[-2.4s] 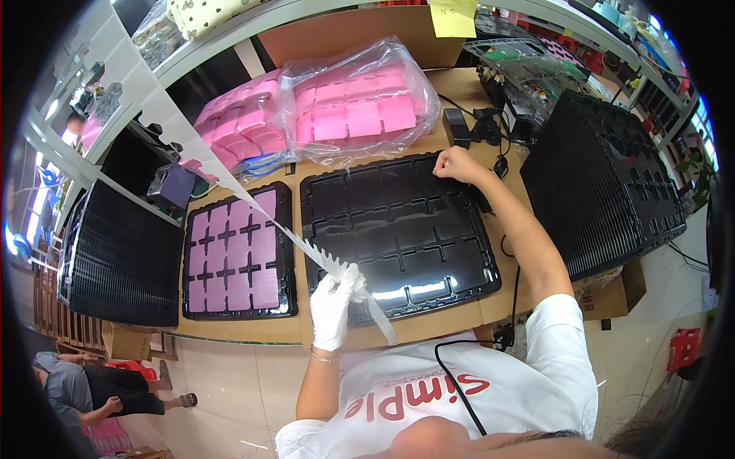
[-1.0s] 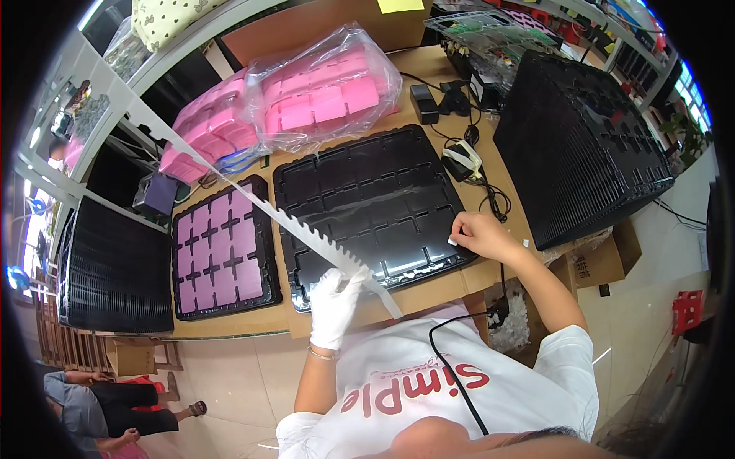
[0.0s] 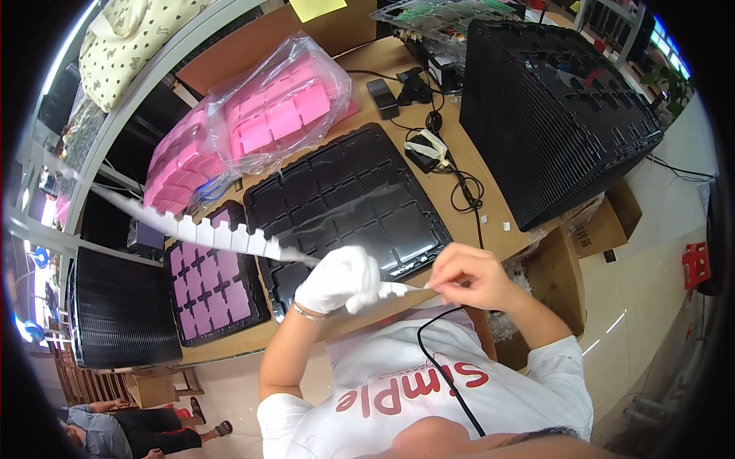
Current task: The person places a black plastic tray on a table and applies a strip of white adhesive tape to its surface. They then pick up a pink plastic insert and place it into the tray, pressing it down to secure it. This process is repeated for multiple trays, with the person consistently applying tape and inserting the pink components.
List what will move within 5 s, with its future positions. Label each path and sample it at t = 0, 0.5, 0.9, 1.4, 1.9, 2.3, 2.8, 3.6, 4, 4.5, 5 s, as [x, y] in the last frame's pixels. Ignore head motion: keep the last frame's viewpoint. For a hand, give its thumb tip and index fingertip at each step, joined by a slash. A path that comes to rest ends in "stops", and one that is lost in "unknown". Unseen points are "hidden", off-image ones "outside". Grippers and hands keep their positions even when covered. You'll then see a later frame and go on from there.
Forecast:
white notched adhesive tape strip: [218, 236] [256, 183] [276, 178] [275, 180] [185, 205] stops
pink insert sheet with cross slots: [279, 110] [279, 110] [279, 110] [279, 110] [279, 110] [279, 110] [277, 114] [270, 117] [289, 136] [315, 179] [334, 216]
left hand: [361, 283]/[362, 282] [393, 239]/[401, 243] [397, 233]/[403, 239] [399, 230]/[405, 235] [299, 282]/[311, 262] [285, 193]/[287, 187] [306, 156]/[308, 150] [291, 146]/[272, 132] [224, 177]/[246, 168] [271, 241]/[272, 247] [295, 288]/[270, 280]
right hand: [440, 288]/[432, 281] [448, 249]/[432, 241] [444, 246]/[429, 241] [416, 213]/[416, 211] [393, 201]/[393, 198] [324, 113]/[322, 109] [320, 116]/[318, 108] [327, 81]/[328, 79] [365, 106]/[362, 107] [407, 183]/[404, 176] [429, 224]/[429, 212]

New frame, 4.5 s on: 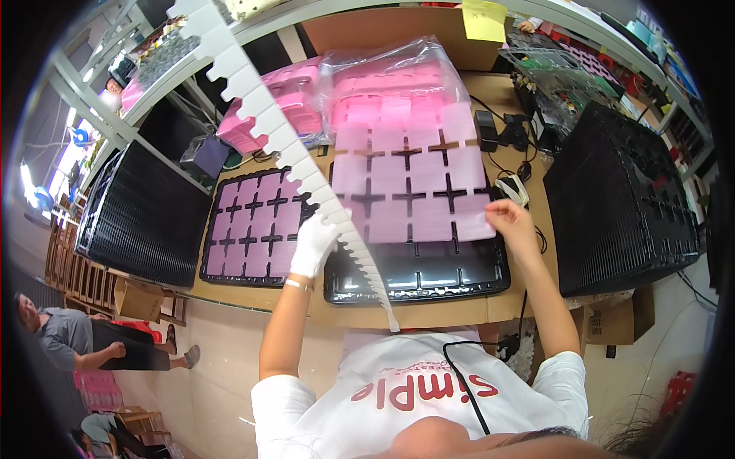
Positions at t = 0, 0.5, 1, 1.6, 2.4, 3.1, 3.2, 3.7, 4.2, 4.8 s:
black plastic tray: [416, 246] [416, 246] [416, 246] [416, 246] [416, 246] [416, 246] [413, 224] [397, 216] [256, 224] [255, 221]
pink insert sheet with cross slots: [410, 178] [413, 218] [416, 221] [415, 221] [416, 222] [417, 220] [413, 221] [397, 213] [253, 222] [253, 218]
left hand: [346, 217]/[343, 223] [351, 270]/[326, 252] [337, 242]/[325, 236] [375, 172]/[372, 167] [358, 188]/[354, 176] [342, 283]/[337, 282] [332, 276]/[324, 271] [316, 252]/[306, 242] [197, 260]/[190, 256] [316, 257]/[307, 228]
right hand: [487, 215]/[486, 208] [491, 259]/[495, 248] [502, 237]/[505, 232] [461, 171]/[459, 159] [462, 178]/[462, 164] [495, 284]/[489, 273] [500, 274]/[493, 261] [504, 264]/[507, 233] [516, 264]/[518, 235] [476, 272]/[476, 239]

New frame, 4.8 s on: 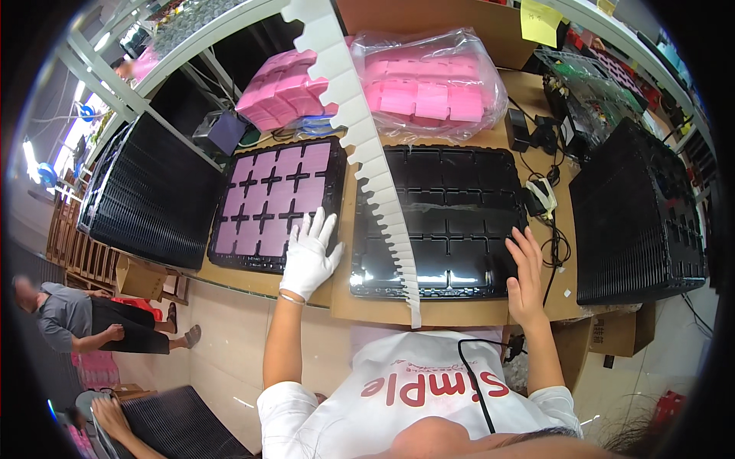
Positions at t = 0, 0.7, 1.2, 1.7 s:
white notched adhesive tape strip: [365, 143] [365, 143] [390, 168] [333, 161]
left hand: [338, 245]/[331, 214] [396, 281]/[381, 250] [320, 255]/[371, 234] [385, 261]/[387, 256]
right hand: [508, 275]/[509, 241] [452, 279]/[445, 265] [401, 299]/[399, 293] [406, 282]/[408, 276]

